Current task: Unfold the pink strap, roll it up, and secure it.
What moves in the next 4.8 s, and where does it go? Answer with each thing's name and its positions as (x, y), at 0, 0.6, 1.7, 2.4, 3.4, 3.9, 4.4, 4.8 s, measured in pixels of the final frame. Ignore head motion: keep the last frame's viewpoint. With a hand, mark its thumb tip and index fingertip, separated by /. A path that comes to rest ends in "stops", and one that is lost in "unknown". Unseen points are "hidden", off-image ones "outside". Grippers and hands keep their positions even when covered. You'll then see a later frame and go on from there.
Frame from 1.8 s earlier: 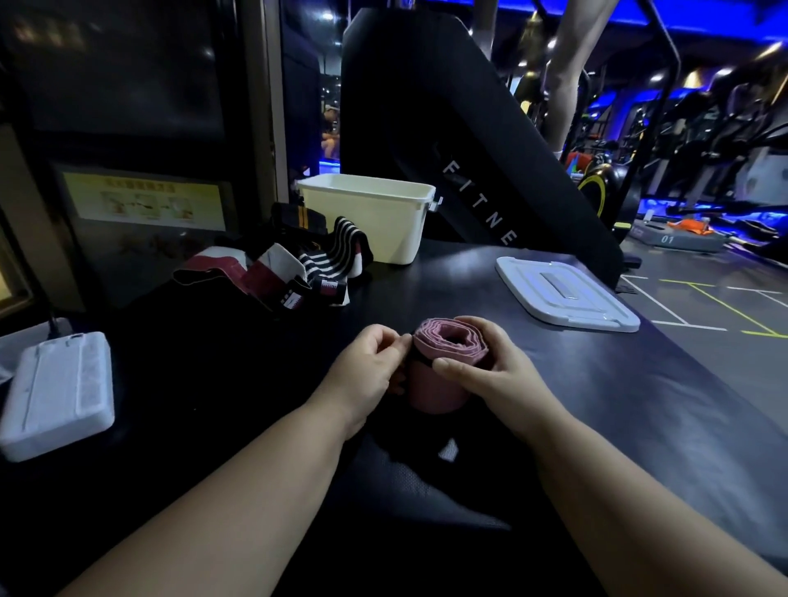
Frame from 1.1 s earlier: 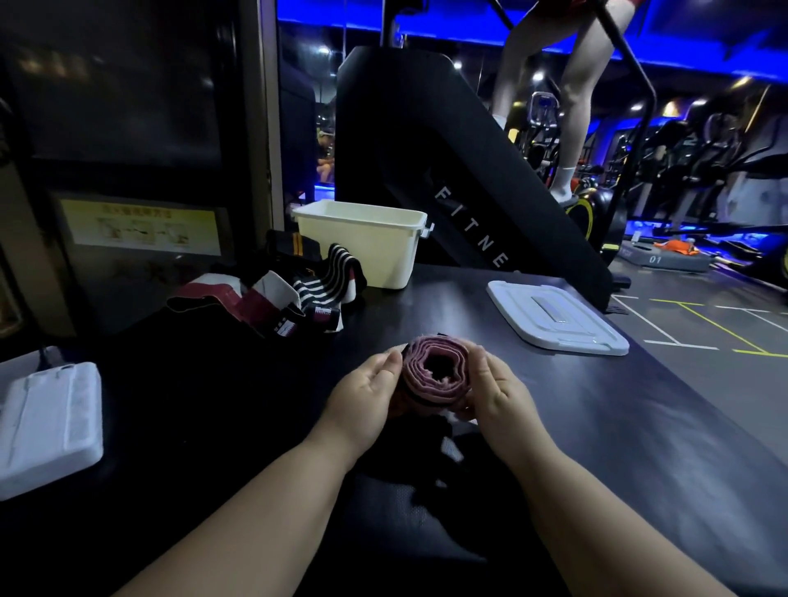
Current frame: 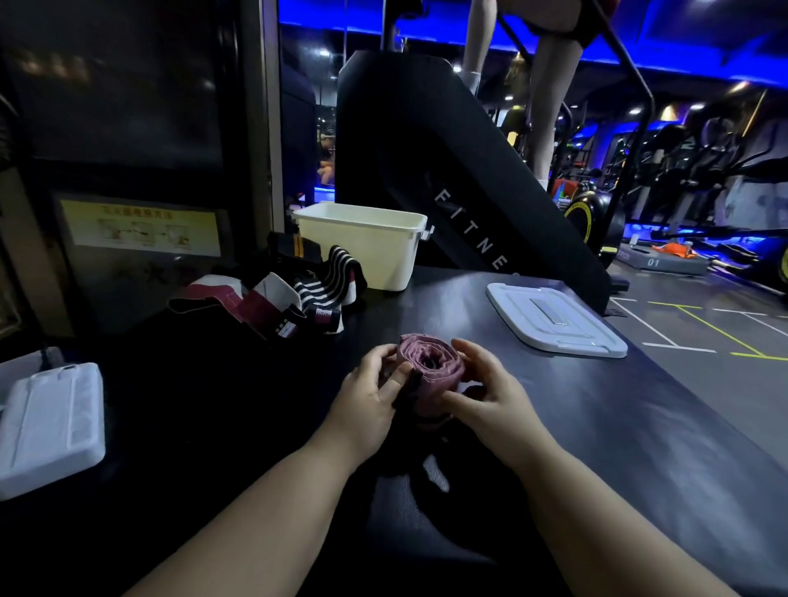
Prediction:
pink wrist strap: (430, 375) (444, 386) (444, 397) (434, 410) (436, 395) (431, 387) (431, 381) (436, 389)
left hand: (415, 364)/(406, 348) (376, 325)/(401, 356) (380, 356)/(376, 360) (396, 375)/(396, 391) (401, 372)/(406, 385) (405, 370)/(402, 390) (411, 374)/(410, 383) (420, 378)/(415, 381)
right hand: (435, 401)/(446, 340) (423, 407)/(464, 351) (437, 416)/(449, 349) (424, 437)/(416, 381) (431, 418)/(434, 366) (417, 400)/(435, 365) (425, 409)/(444, 368) (440, 417)/(436, 365)

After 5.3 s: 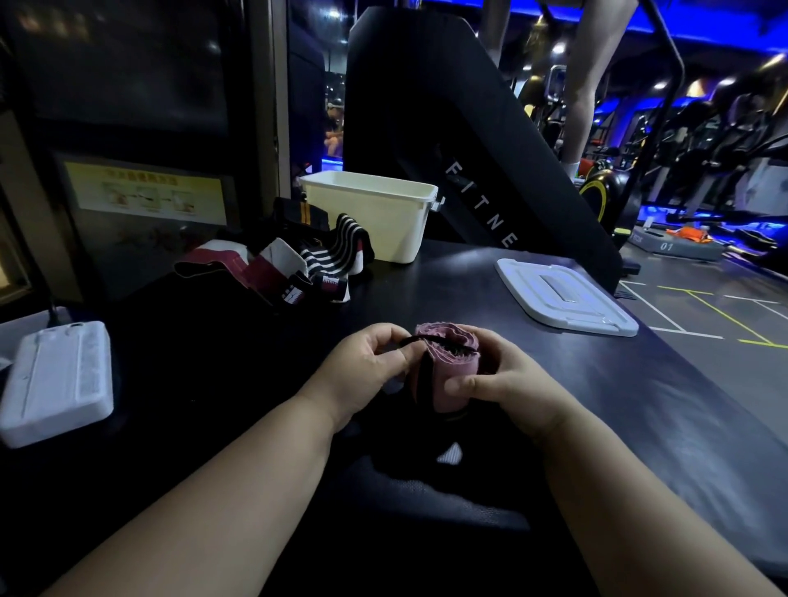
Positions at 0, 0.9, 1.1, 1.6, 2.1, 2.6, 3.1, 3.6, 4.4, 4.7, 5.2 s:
pink wrist strap: (445, 366) (449, 365) (448, 363) (449, 363) (445, 361) (447, 361) (447, 360) (444, 352) stops
left hand: (423, 345)/(419, 351) (423, 350)/(423, 348) (426, 354)/(420, 345) (425, 351)/(419, 346) (421, 346)/(422, 337) (424, 350)/(421, 336) (422, 360)/(417, 349) (414, 348)/(410, 330) (416, 343)/(407, 318) (403, 322)/(404, 328) (433, 336)/(441, 320)
right hand: (448, 393)/(436, 335) (441, 363)/(443, 337) (440, 363)/(446, 338) (437, 357)/(445, 330) (437, 345)/(445, 328) (436, 346)/(444, 330) (433, 348)/(445, 331) (437, 366)/(452, 328) (435, 352)/(458, 327) (436, 356)/(458, 330) (442, 358)/(449, 318)

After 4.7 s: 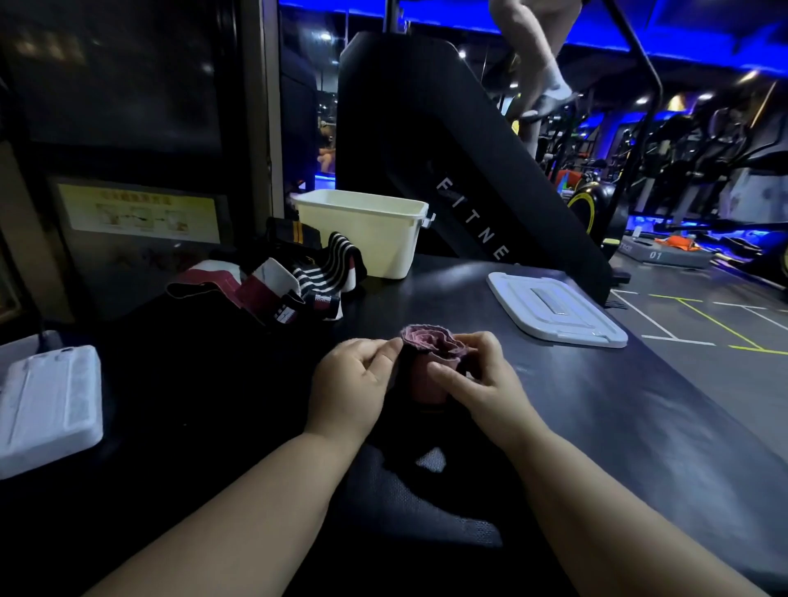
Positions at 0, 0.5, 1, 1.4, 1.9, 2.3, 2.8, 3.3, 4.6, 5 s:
left hand: (395, 340)/(396, 345) (424, 353)/(431, 337) (438, 357)/(433, 348) (438, 359)/(435, 351) (437, 356)/(432, 352) (428, 361)/(427, 352) (432, 364)/(441, 356) (431, 360)/(438, 349) (427, 357)/(422, 323) (424, 367)/(422, 331)
right hand: (428, 373)/(449, 347) (433, 375)/(441, 335) (441, 377)/(438, 338) (437, 379)/(437, 341) (437, 370)/(435, 337) (440, 365)/(434, 337) (445, 356)/(436, 339) (442, 349)/(434, 335) (427, 390)/(435, 339) (428, 393)/(437, 345)

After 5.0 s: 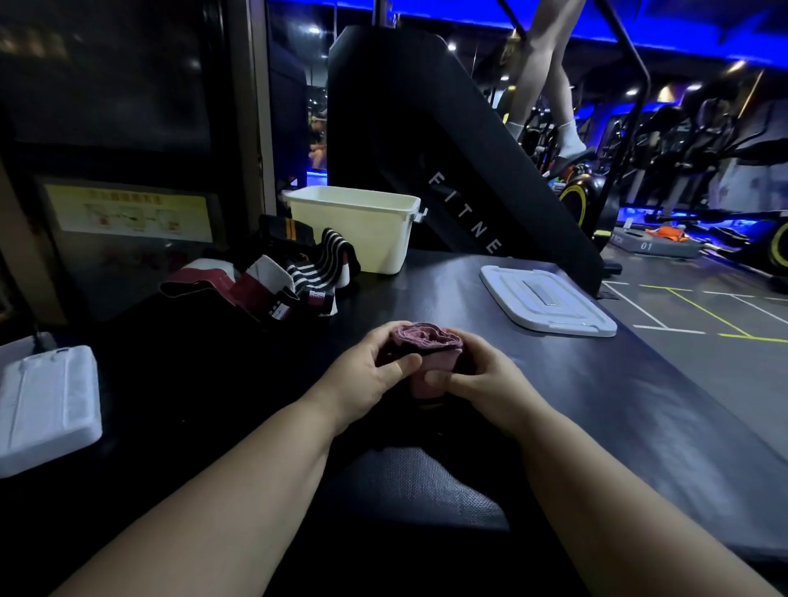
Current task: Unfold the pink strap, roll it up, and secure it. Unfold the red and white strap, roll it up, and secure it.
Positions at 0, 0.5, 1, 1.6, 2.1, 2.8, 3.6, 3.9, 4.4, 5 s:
pink wrist strap: (427, 359) (424, 357) (444, 363) (593, 358) (612, 341) (612, 340) (629, 344) stops
red and white wrist strap: (238, 284) (238, 284) (238, 284) (238, 284) (238, 284) (238, 284) (238, 284) (238, 284) (237, 279) (256, 294)
left hand: (418, 359)/(416, 324) (422, 378)/(411, 325) (434, 390)/(436, 335) (607, 377)/(590, 325) (622, 350)/(609, 306) (627, 348)/(611, 316) (416, 344)/(407, 347) (301, 293)/(291, 302) (249, 274)/(243, 275) (275, 276)/(279, 282)
right hand: (423, 384)/(430, 337) (425, 394)/(431, 336) (455, 402)/(457, 340) (618, 390)/(628, 342) (633, 364)/(643, 321) (632, 360)/(641, 322) (460, 323)/(468, 336) (358, 303)/(361, 312) (298, 293)/(304, 284) (301, 288)/(307, 302)

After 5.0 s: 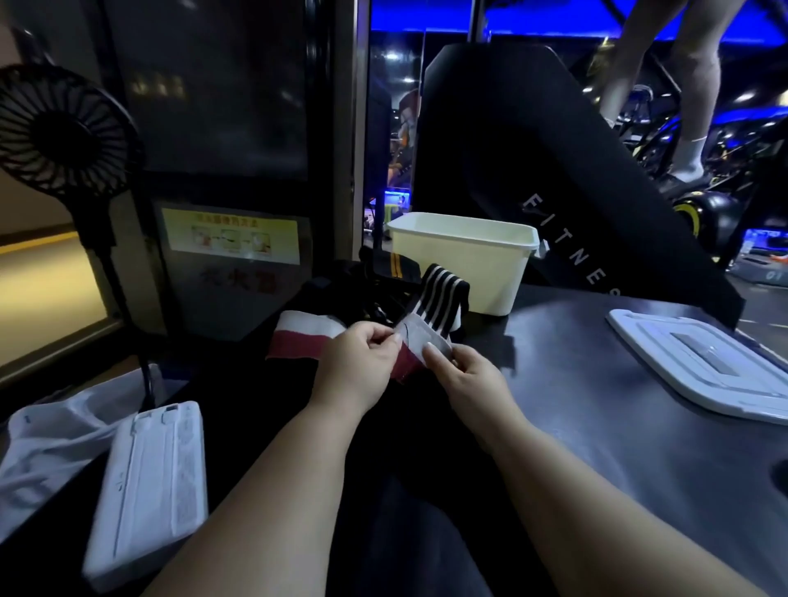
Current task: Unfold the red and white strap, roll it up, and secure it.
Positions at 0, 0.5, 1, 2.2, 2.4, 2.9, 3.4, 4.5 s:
red and white wrist strap: (369, 346) (380, 373) (389, 372) (424, 369) (438, 367) (462, 378) (519, 396) (598, 540)
black and white striped strap: (438, 302) (438, 302) (438, 302) (438, 302) (438, 302) (437, 318) (442, 338) (444, 340)
left hand: (395, 329)/(397, 335) (336, 321)/(310, 303) (355, 327)/(357, 342) (413, 327)/(403, 321) (407, 329)/(415, 328) (423, 364)/(431, 366) (424, 380)/(435, 373) (600, 486)/(505, 417)
right hand: (424, 345)/(427, 359) (429, 349)/(445, 370) (419, 355)/(436, 314) (434, 334)/(432, 341) (453, 331)/(455, 357) (479, 354)/(476, 362) (525, 370)/(532, 380) (603, 440)/(601, 497)

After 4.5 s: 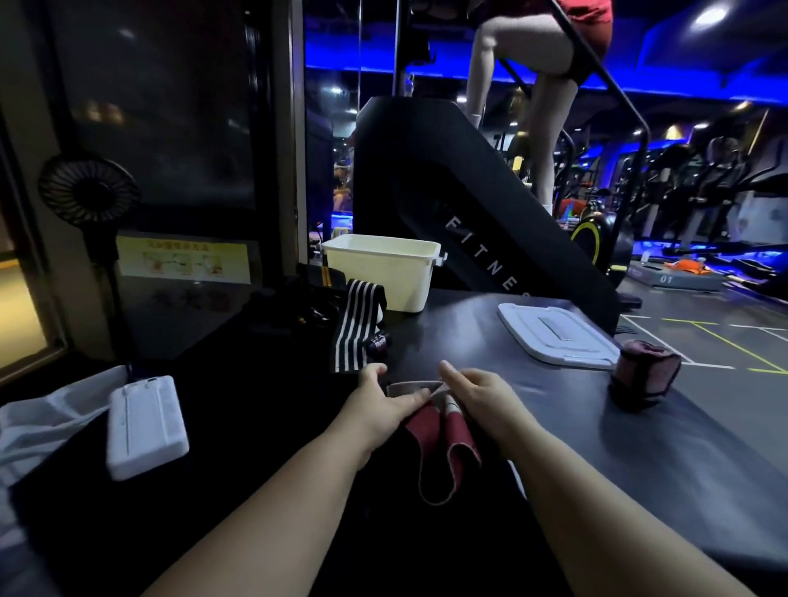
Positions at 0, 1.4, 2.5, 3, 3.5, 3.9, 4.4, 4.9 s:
red and white wrist strap: (440, 425) (430, 465) (403, 455) (403, 448) (413, 453) (449, 459) (439, 457) (429, 459)
left hand: (433, 387)/(390, 363) (474, 462)/(477, 428) (487, 461)/(479, 423) (535, 466)/(520, 421) (536, 476)/(522, 429) (571, 487)/(555, 440) (558, 471)/(534, 425) (454, 449)/(439, 411)
right hand: (438, 364)/(439, 398) (529, 414)/(553, 432) (572, 458)/(591, 450) (585, 456)/(613, 460) (644, 463)/(645, 456) (689, 474)/(678, 458) (572, 441)/(564, 425) (558, 456)/(547, 426)

